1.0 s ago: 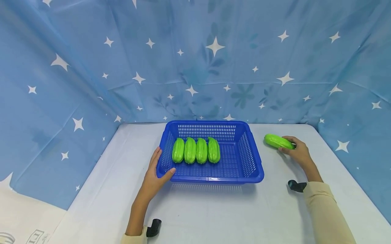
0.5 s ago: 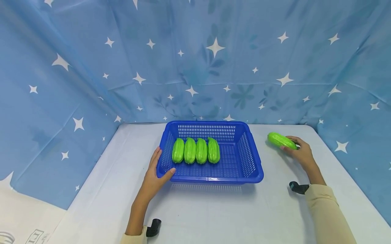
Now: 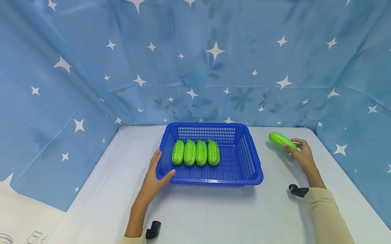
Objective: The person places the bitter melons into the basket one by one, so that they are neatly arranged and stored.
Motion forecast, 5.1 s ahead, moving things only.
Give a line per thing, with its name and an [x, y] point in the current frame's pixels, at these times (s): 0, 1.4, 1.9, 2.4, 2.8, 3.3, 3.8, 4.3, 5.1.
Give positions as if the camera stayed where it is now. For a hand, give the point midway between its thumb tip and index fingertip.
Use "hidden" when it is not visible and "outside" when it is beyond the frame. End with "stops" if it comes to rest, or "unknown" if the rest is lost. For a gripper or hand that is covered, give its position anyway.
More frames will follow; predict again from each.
green bitter melon: [283, 142] [297, 139] [299, 142] [296, 139] [293, 138] [289, 134] [283, 129] [272, 124] [244, 131]
right hand: [293, 142] [311, 134] [312, 132] [309, 130] [305, 129] [297, 126] [290, 121] [279, 117] [249, 124]

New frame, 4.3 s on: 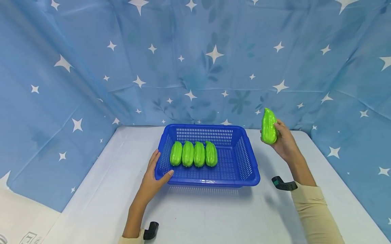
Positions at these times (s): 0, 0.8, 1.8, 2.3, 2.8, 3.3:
green bitter melon: [269, 127] [241, 133] [225, 150] [224, 153] [223, 155] hidden
right hand: [275, 120] [246, 126] [228, 144] [227, 145] [225, 148] unknown

